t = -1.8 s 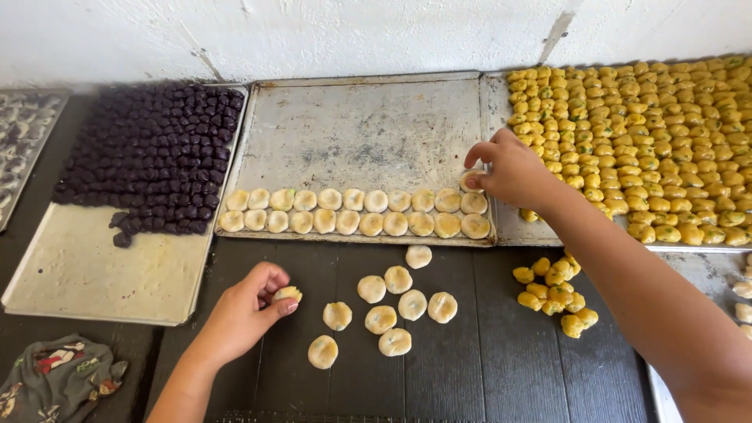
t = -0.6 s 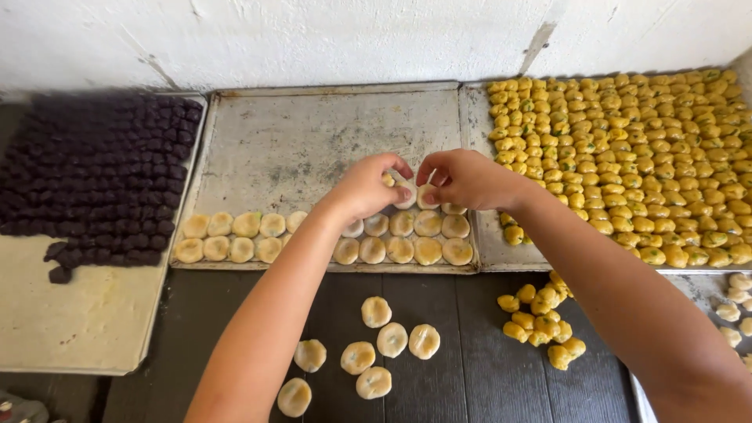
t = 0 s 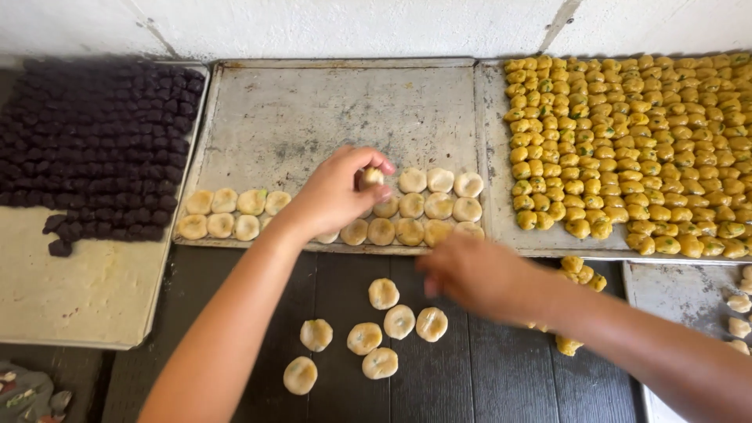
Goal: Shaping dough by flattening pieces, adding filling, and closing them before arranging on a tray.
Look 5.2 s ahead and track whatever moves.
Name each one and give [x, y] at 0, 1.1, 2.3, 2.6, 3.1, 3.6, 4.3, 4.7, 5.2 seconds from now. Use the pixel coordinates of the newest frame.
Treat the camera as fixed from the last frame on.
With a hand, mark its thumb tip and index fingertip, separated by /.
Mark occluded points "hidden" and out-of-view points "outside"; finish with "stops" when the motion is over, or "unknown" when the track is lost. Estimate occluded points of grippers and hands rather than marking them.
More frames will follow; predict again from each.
filled dough disc: [383, 294] [382, 178] hidden hidden [354, 183] stops
filled dough disc: [399, 321] [401, 157] [333, 181] [330, 181] stops
filled dough disc: [316, 335] [327, 213] [309, 179] [308, 182] [302, 184] stops
filled dough disc: [364, 338] [364, 338] [364, 338] [364, 338] [364, 338] [364, 338] [269, 173] [282, 180] [277, 182]
filled dough disc: [300, 375] [300, 375] [300, 375] [300, 375] [313, 377] [299, 366] [235, 179] [261, 178] [251, 181]
filled dough disc: [431, 324] [431, 324] [431, 324] [431, 324] [409, 315] [397, 295] [301, 151] [309, 157] [229, 168]
left hand: [388, 197]/[388, 175] [331, 214]/[330, 212] [320, 184]/[315, 163] [310, 183]/[311, 175] [308, 384]/[315, 360] [330, 367]/[328, 357] [239, 176]/[233, 159] [272, 184]/[271, 169] [384, 354]/[382, 342]
right hand: [431, 286]/[431, 279] [382, 182]/[379, 176] [332, 186]/[329, 173] [337, 178]/[335, 170] [394, 331]/[382, 312] [382, 317]/[370, 313] [267, 180]/[270, 162] [285, 185]/[282, 165] [220, 164]/[208, 160]

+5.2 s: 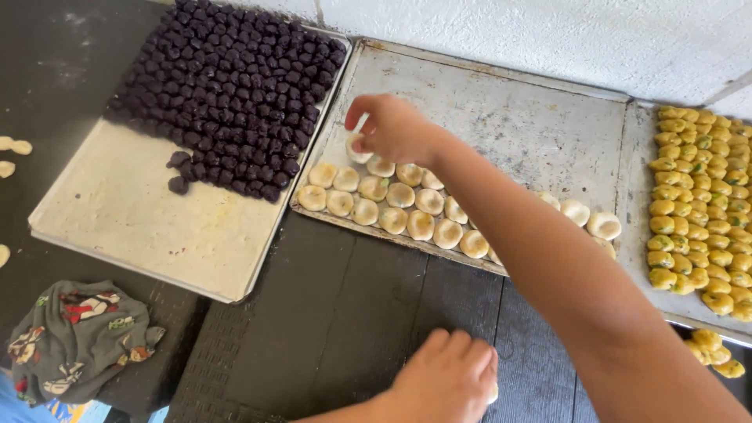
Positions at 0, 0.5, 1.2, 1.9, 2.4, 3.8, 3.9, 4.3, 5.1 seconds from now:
filled dough disc: [492, 391] [383, 238] [337, 151] stops
left hand: [483, 377]/[482, 364] [388, 238]/[402, 216] [335, 153]/[343, 140] [483, 235]/[479, 186] [477, 230]/[469, 184] [583, 289]/[566, 223] [626, 331]/[631, 269] [748, 370]/[750, 328] outside
right hand: [360, 142]/[347, 134] [351, 157]/[353, 147] [534, 262]/[562, 199] [467, 249]/[492, 186] [470, 242]/[486, 189] [750, 331]/[751, 284] outside outside outside

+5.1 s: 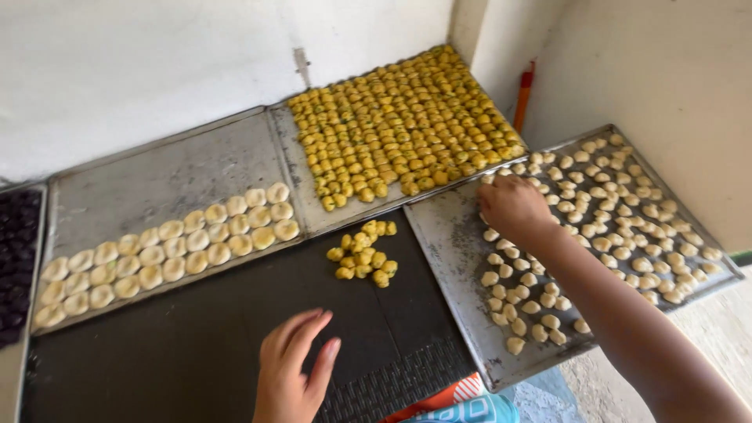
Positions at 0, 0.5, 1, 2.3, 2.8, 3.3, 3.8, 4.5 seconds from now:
left hand: [334, 341]/[330, 317] [271, 389]/[272, 381] [269, 389]/[272, 382] [340, 354]/[342, 345] [342, 359]/[340, 347] [355, 381]/[352, 375] [371, 413]/[368, 402] [299, 372]/[299, 361]
right hand: [483, 198]/[487, 204] [355, 356]/[352, 333] [346, 356]/[337, 341] [506, 189]/[513, 186] [497, 193]/[499, 187] [386, 368]/[386, 360] [372, 406]/[361, 401] [352, 361]/[352, 333]

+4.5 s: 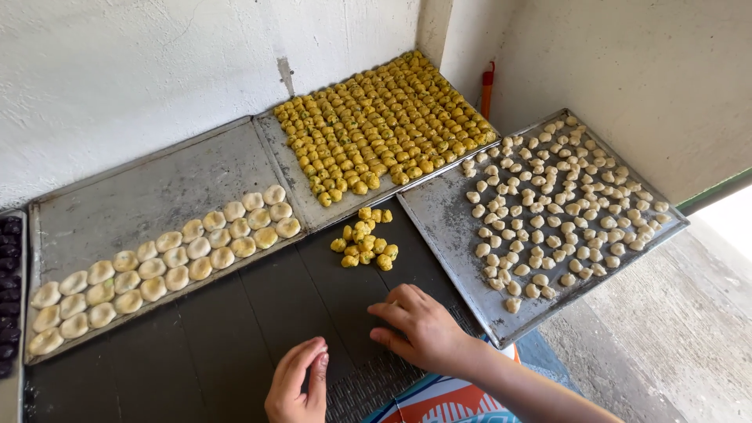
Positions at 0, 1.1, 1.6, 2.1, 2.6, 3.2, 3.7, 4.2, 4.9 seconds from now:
pale dough piece: hidden hidden hidden hidden [349, 306] [329, 300] [313, 296] stops
pale dough piece: hidden hidden [399, 320] [434, 300] [466, 282] [405, 303] [355, 320] stops
yellow filling ball: hidden hidden hidden hidden hidden hidden [382, 260] [370, 287] [353, 326]
left hand: [323, 353]/[322, 342] [327, 350]/[326, 338] [391, 321]/[393, 315] [476, 249]/[491, 244] [347, 296]/[356, 293] [357, 317]/[368, 297] [370, 353]/[350, 314] [372, 357]/[357, 315] [347, 324]/[351, 323]
right hand: [374, 333]/[369, 309] [483, 232]/[483, 228] [387, 332]/[388, 319] [539, 267]/[534, 258] [460, 277]/[454, 272] [404, 308]/[399, 298] [363, 352]/[350, 317] [368, 254]/[357, 236] [356, 331]/[353, 324]

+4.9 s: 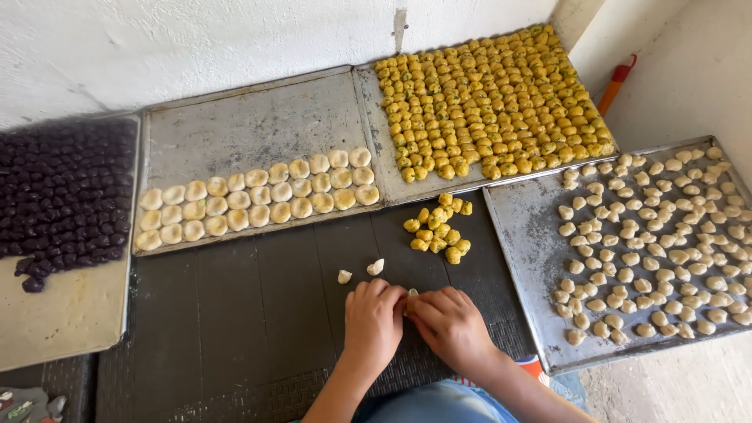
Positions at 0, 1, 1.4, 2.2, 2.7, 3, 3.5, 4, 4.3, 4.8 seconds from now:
pale dough piece: [344, 276] [344, 276] [344, 276] [344, 276] [344, 276] [344, 276] [344, 276] [344, 276] [344, 276] [368, 287]
pale dough piece: [411, 296] [415, 301] [399, 310] [407, 312] [413, 311] [399, 292] [360, 241] stops
left hand: [401, 299]/[404, 300] [420, 312]/[410, 304] [406, 325]/[405, 315] [414, 325]/[404, 306] [413, 316]/[406, 304] [391, 293]/[397, 291] [400, 197]/[368, 152] [393, 166]/[363, 125] [394, 165]/[358, 129] [345, 278]/[349, 269]
right hand: [411, 312]/[410, 305] [421, 304]/[412, 294] [416, 311]/[401, 297] [407, 308]/[407, 283] [411, 289]/[408, 275] [435, 290]/[436, 276] [432, 292]/[431, 282] [435, 290]/[433, 279] [436, 291]/[433, 279] [431, 288]/[428, 281]

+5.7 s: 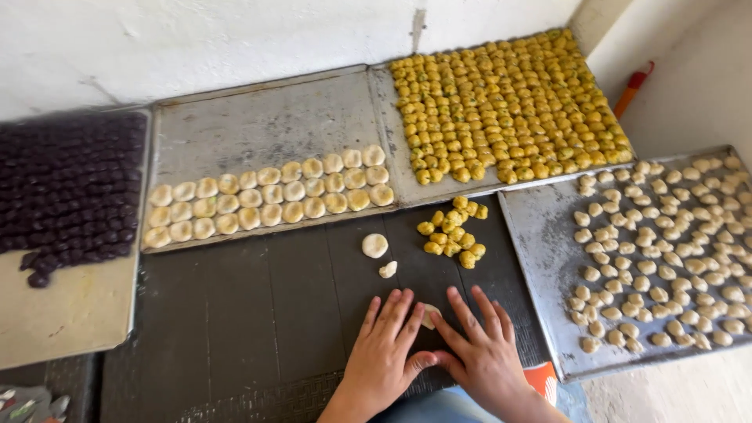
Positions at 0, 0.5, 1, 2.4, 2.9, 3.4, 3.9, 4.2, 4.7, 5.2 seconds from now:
pale dough piece: [429, 315] [429, 313] [430, 317] [425, 308] [426, 304] [435, 312] [432, 312] [411, 305] [316, 256] [316, 256]
pale dough piece: [388, 269] [388, 269] [388, 269] [388, 269] [388, 269] [388, 269] [388, 269] [388, 269] [408, 287] [429, 305]
yellow filling ball: [481, 211] [481, 212] [430, 314] hidden hidden hidden hidden hidden hidden hidden
left hand: [436, 356]/[424, 303] [436, 344]/[430, 318] [420, 307]/[419, 308] [424, 320]/[426, 314] [537, 266]/[526, 273] outside/[640, 402] [428, 310]/[421, 292] [398, 305]/[400, 297] [377, 292]/[379, 284] [435, 343]/[423, 295]
right hand: [432, 355]/[431, 313] [479, 216]/[477, 196] [428, 339]/[430, 319] [440, 307]/[429, 287] [421, 305]/[424, 275] [432, 308]/[432, 290] [460, 260]/[454, 251] [474, 260]/[465, 249] [398, 271]/[393, 270] [429, 341]/[429, 301]

